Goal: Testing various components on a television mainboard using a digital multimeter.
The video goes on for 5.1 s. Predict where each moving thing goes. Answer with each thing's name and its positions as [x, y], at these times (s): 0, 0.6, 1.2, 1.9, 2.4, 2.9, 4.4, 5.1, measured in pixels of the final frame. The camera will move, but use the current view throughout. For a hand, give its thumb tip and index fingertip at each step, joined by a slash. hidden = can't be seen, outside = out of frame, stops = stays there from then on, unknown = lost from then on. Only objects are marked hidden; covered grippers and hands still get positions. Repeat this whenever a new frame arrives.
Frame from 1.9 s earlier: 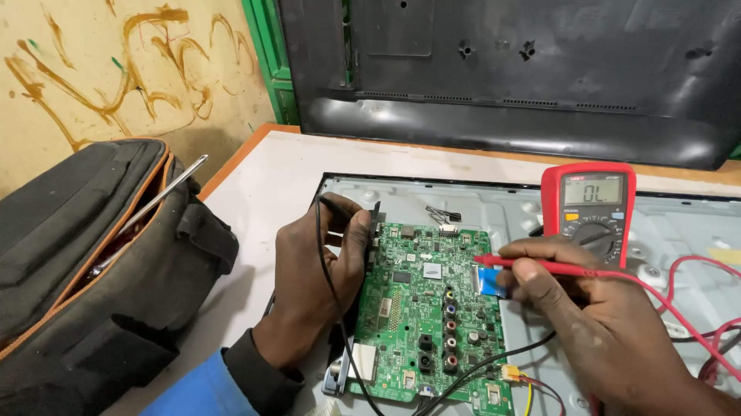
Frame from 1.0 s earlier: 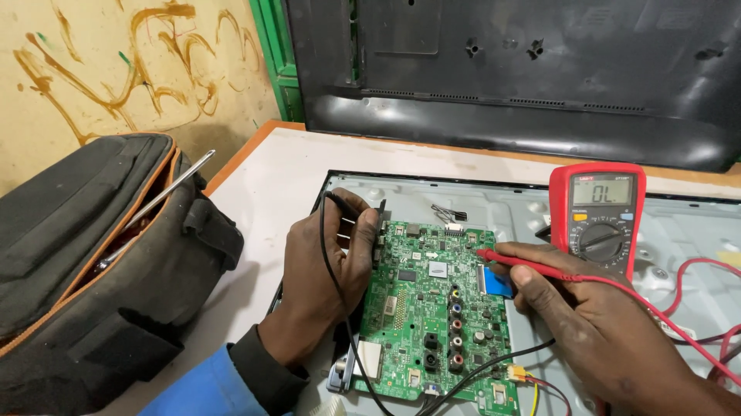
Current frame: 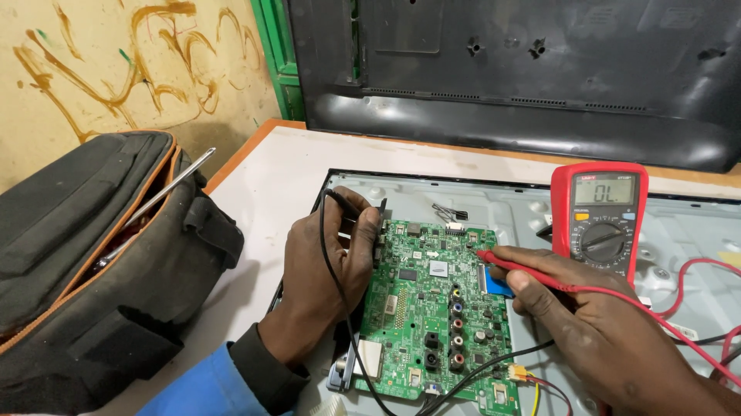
red multimeter probe: [526, 272] [544, 267] [545, 272] [539, 274] [543, 269] [535, 272] [531, 275] [530, 277]
right hand: [514, 277]/[489, 254] [526, 264]/[507, 261] [520, 270]/[501, 261] [518, 273]/[496, 263] [525, 264]/[504, 257] [515, 274]/[494, 254] [515, 279]/[492, 256] [512, 283]/[490, 257]

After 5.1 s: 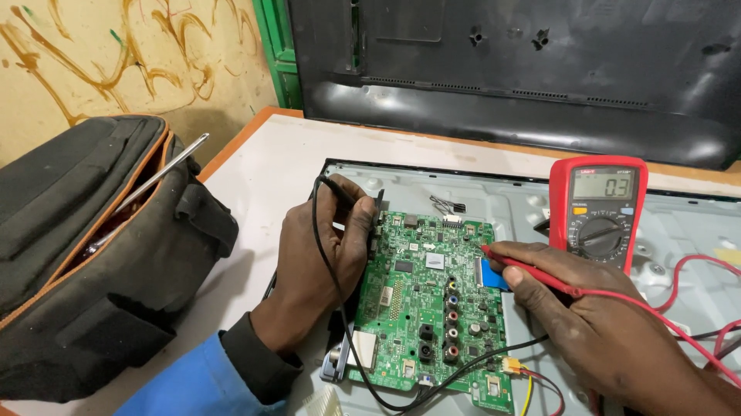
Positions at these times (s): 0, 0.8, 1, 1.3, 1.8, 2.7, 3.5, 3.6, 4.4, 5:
red multimeter probe: [528, 270] [531, 270] [529, 269] [531, 269] [529, 268] [545, 292] [546, 291] [546, 291] [557, 278] [551, 283]
right hand: [510, 276]/[488, 250] [511, 275]/[488, 253] [511, 277]/[489, 253] [511, 274]/[487, 251] [508, 276]/[488, 251] [502, 300]/[496, 303] [503, 301]/[496, 304] [502, 301]/[496, 305] [508, 287]/[500, 296] [502, 291]/[492, 296]

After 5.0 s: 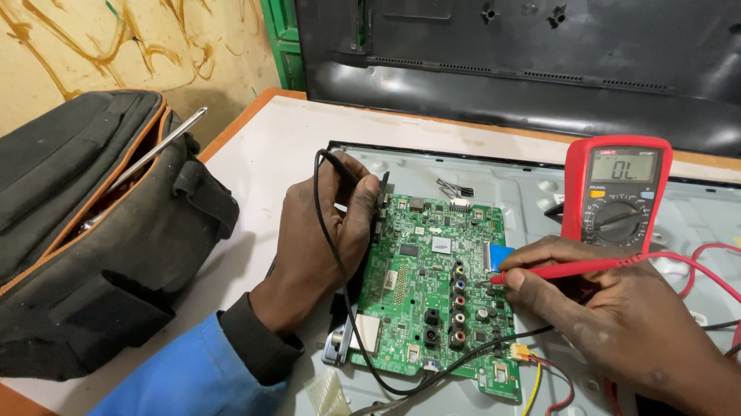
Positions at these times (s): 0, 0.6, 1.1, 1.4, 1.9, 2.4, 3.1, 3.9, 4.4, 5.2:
red multimeter probe: [563, 269] [561, 275] [562, 274] [562, 273] [576, 276] [576, 283] [583, 279] [553, 265] [555, 268] [538, 249]
right hand: [511, 277]/[499, 282] [508, 281]/[500, 290] [510, 281]/[499, 291] [513, 281]/[501, 289] [525, 283]/[517, 293] [523, 297]/[526, 315] [531, 293]/[526, 308] [519, 264]/[530, 304] [515, 271]/[529, 311] [522, 255]/[500, 231]

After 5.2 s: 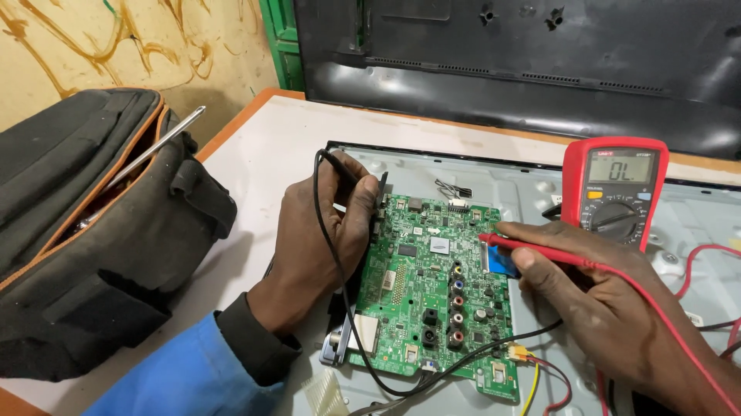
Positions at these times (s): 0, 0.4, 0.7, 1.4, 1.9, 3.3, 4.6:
right hand: [520, 255]/[498, 231] [512, 266]/[485, 247] [515, 252]/[493, 226] [518, 257]/[496, 231] [520, 260]/[489, 236] [514, 260]/[479, 236] [518, 261]/[492, 232]

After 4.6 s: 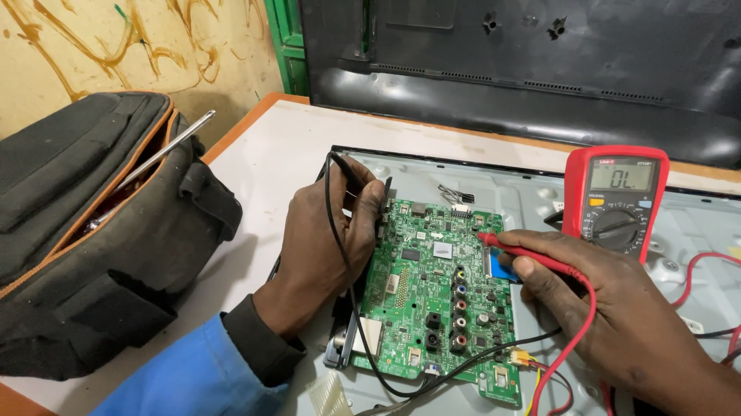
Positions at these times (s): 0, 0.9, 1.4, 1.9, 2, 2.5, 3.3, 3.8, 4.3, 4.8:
right hand: [521, 266]/[494, 236] [518, 268]/[493, 244] [519, 270]/[487, 246] [518, 273]/[487, 249] [518, 273]/[488, 247] [514, 272]/[483, 246] [512, 276]/[492, 246] [514, 274]/[488, 249] [511, 276]/[482, 244] [509, 274]/[485, 250]

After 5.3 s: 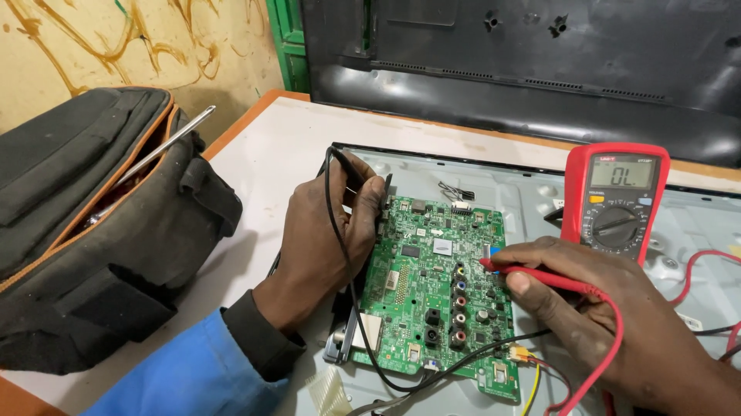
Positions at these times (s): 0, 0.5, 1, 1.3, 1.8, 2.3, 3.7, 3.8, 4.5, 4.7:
red multimeter probe: [540, 276] [542, 278] [543, 279] [543, 279] [548, 282] [555, 285] [574, 280] [575, 281] [577, 286] [580, 286]
right hand: [510, 279]/[489, 269] [511, 280]/[487, 269] [509, 280]/[485, 270] [510, 278]/[490, 268] [514, 279]/[492, 281] [520, 276]/[496, 294] [539, 271]/[507, 287] [537, 274]/[509, 288] [539, 281]/[509, 290] [534, 281]/[508, 286]

